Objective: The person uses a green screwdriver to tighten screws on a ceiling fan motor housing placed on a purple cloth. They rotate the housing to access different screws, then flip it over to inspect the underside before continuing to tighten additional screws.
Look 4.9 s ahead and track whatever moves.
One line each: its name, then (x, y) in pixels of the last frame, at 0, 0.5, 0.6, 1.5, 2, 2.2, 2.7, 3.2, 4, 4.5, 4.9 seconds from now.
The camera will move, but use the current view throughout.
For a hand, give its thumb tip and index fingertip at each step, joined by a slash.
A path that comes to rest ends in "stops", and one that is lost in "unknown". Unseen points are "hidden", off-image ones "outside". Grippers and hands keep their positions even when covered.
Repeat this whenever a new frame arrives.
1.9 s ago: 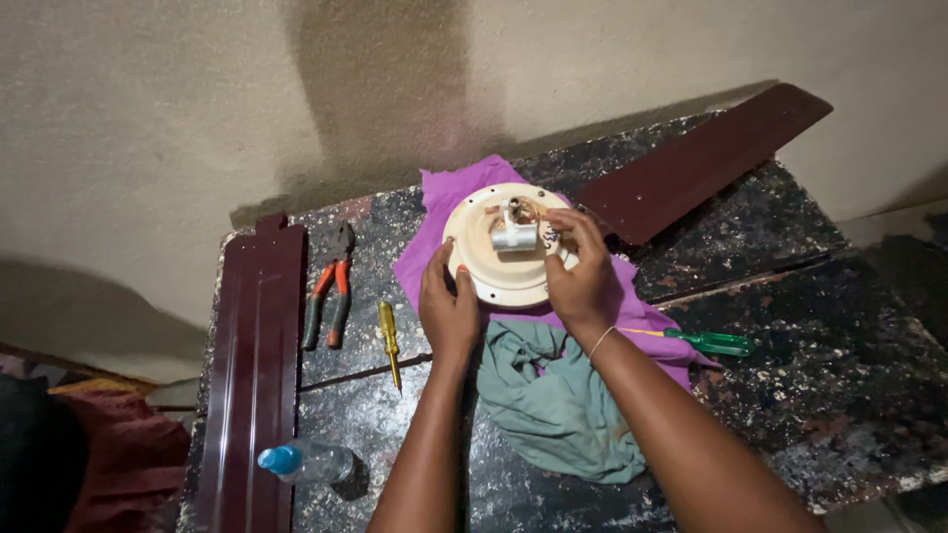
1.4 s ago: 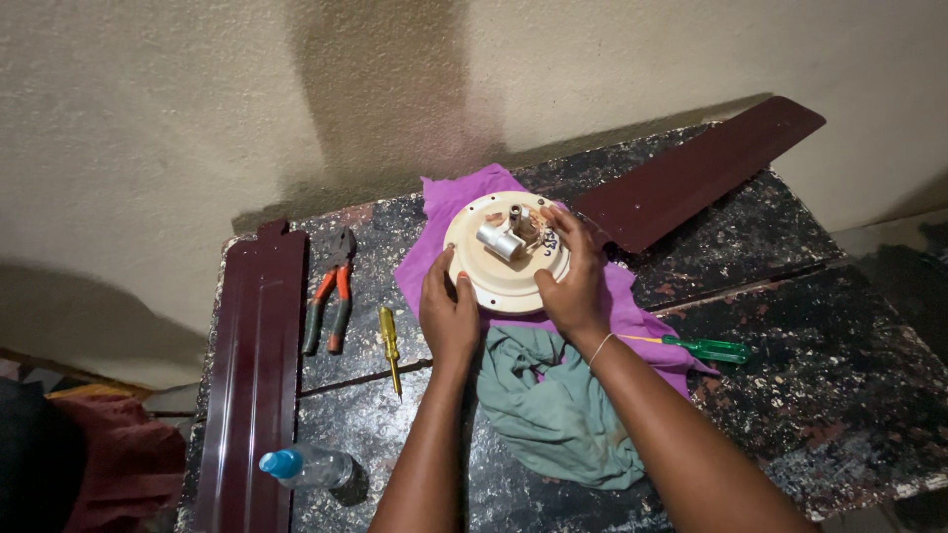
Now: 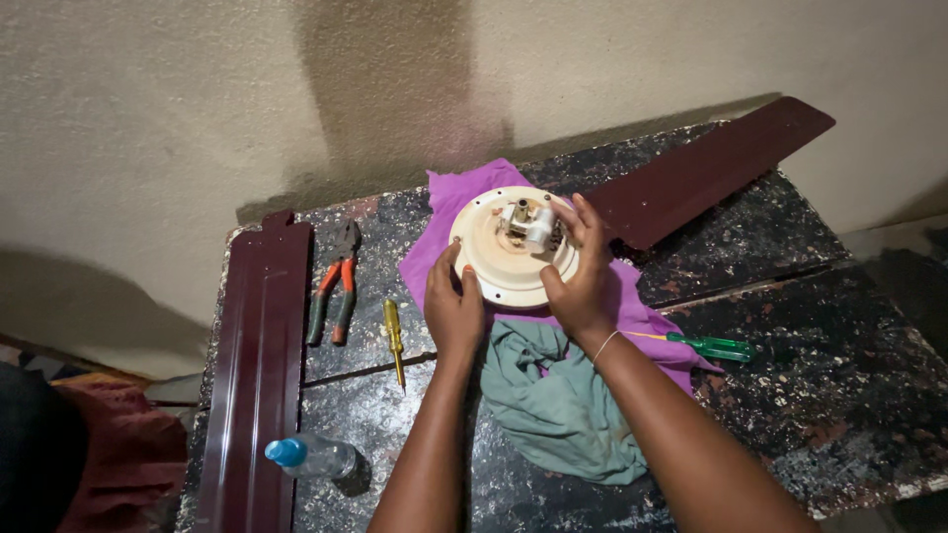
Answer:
green-handled screwdriver: (683, 341) (683, 341) (683, 341) (683, 341) (683, 341) (683, 341) (690, 340) (697, 340) (612, 85) (552, 116) (570, 110)
left hand: (468, 268)/(455, 245) (467, 266)/(453, 244) (467, 266)/(453, 242) (476, 263)/(451, 234) (526, 283)/(490, 233) (521, 279)/(477, 229) (526, 283)/(480, 228) (528, 283)/(483, 230) (523, 274)/(477, 221) (524, 277)/(473, 222) (513, 272)/(462, 226)
right hand: (554, 270)/(578, 203) (568, 262)/(570, 226) (569, 260)/(571, 224) (556, 262)/(564, 222) (534, 274)/(558, 203) (546, 268)/(563, 203) (654, 296)/(644, 263) (731, 371)/(733, 347) (620, 56)/outside (547, 93)/(585, 32) (568, 83)/(612, 12)

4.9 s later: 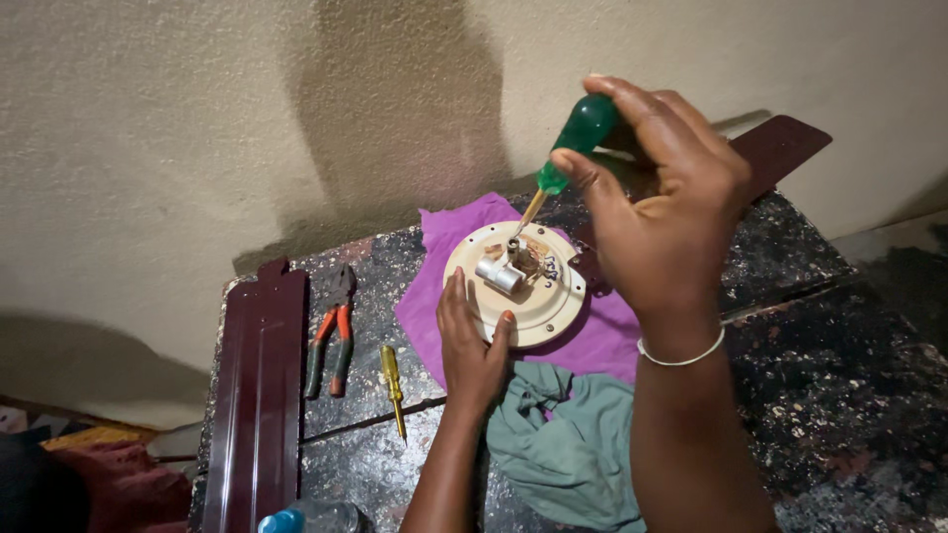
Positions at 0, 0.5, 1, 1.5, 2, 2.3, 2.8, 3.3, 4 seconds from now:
green-handled screwdriver: (552, 178) (551, 186) (553, 184) (550, 186) (539, 193) (533, 187) (525, 184) (522, 184) (507, 182)
right hand: (549, 149)/(589, 80) (557, 155)/(593, 86) (557, 154)/(593, 84) (551, 154)/(588, 70) (532, 160)/(562, 85) (534, 153)/(552, 78) (535, 139)/(536, 79) (530, 141)/(529, 91) (515, 161)/(513, 78)

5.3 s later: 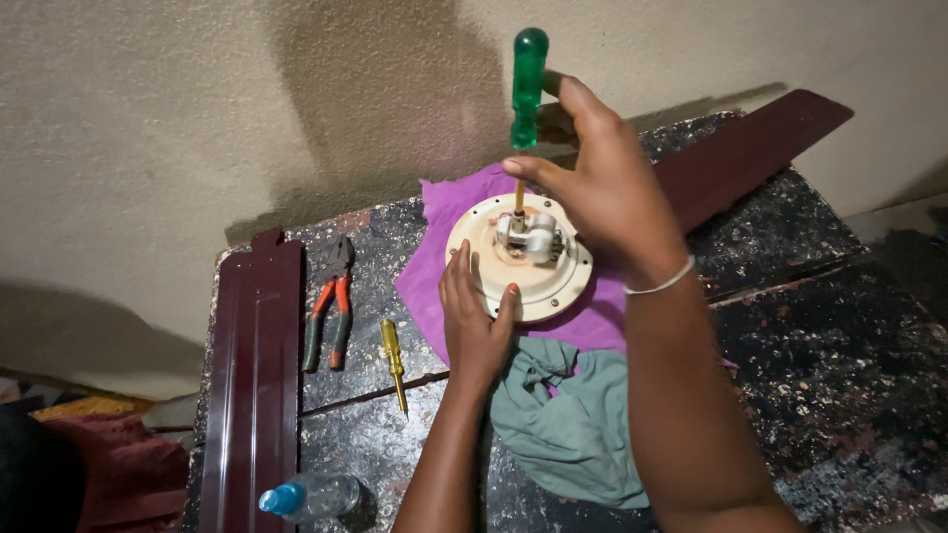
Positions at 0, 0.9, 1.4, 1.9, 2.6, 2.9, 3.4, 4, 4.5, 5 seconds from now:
right hand: (497, 167)/(526, 83) (517, 148)/outside (543, 116)/outside (558, 122)/(613, 12) (562, 133)/(613, 11) (515, 123)/(562, 18) (491, 154)/(658, 3) (541, 120)/outside (550, 123)/outside (526, 134)/(560, 30)

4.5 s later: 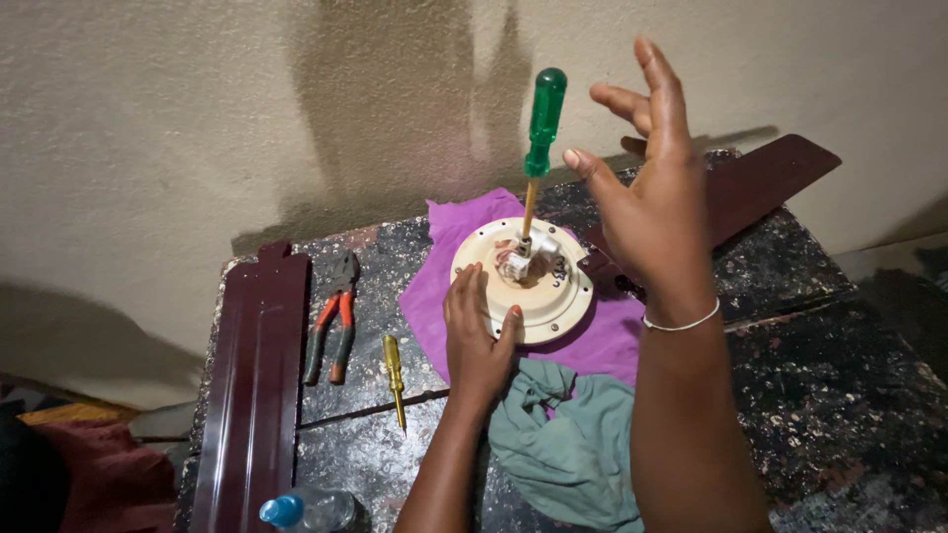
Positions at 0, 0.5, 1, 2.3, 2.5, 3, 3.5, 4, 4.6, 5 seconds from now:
left hand: (517, 309)/(476, 267) (516, 309)/(477, 267) (516, 310)/(476, 267) (501, 302)/(445, 276) (529, 311)/(460, 275) (531, 312)/(467, 269) stops
right hand: (564, 158)/(647, 37) (539, 166)/(575, 73) (505, 183)/(574, 104) (538, 175)/(612, 45) (532, 179)/(599, 53) (524, 162)/(557, 99) (518, 167)/(557, 82) (511, 178)/(605, 60) (540, 183)/(637, 44) (549, 172)/(622, 45)

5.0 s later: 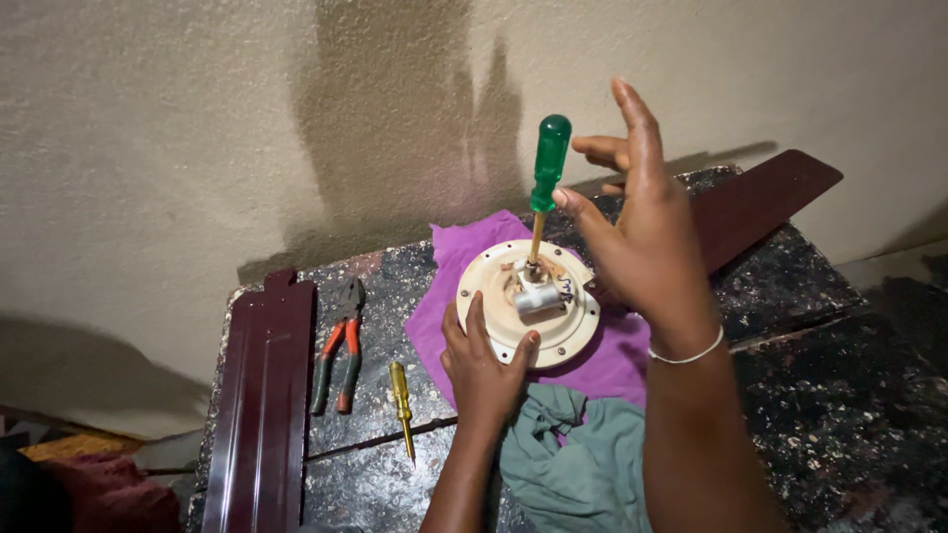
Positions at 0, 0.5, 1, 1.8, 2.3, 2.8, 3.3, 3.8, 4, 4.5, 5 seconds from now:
left hand: (535, 336)/(474, 294) (533, 337)/(472, 294) (531, 335)/(472, 293) (533, 337)/(474, 295) (534, 339)/(475, 296) (537, 341)/(485, 296) stops
right hand: (554, 199)/(623, 78) (523, 181)/(562, 114) (532, 180)/(575, 96) (537, 216)/(642, 76) (545, 223)/(626, 87) (540, 231)/(591, 111) (648, 197)/(667, 60) (569, 194)/(601, 76) (557, 190)/(588, 80) (534, 186)/(540, 137) (509, 206)/(572, 115)

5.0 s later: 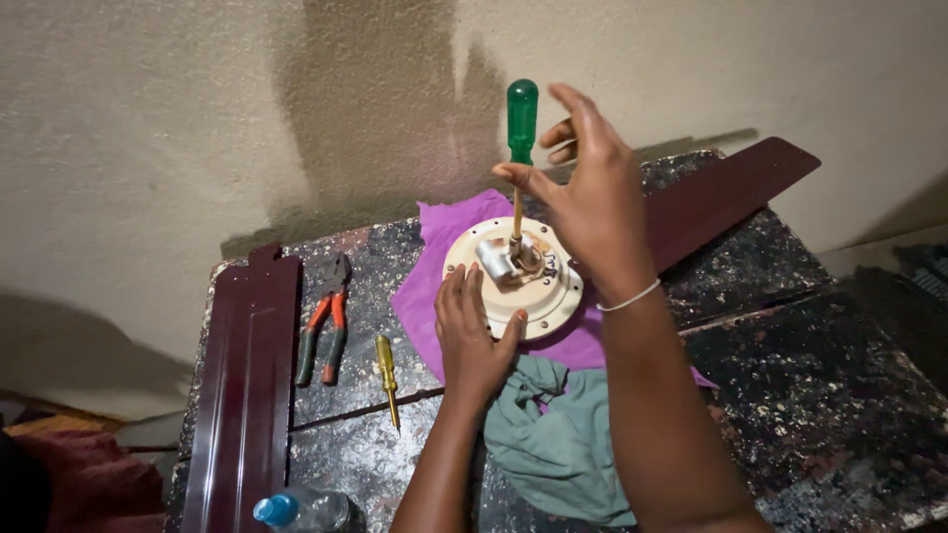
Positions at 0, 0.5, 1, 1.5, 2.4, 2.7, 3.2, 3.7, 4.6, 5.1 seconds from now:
right hand: (492, 175)/(554, 85) (518, 175)/(600, 58) (530, 185)/(602, 59) (533, 185)/(594, 67) (547, 168)/(582, 85) (536, 161)/(555, 103) (515, 149)/(543, 113) (532, 142)/(606, 117) (555, 139)/(611, 116) (549, 141)/(606, 116)

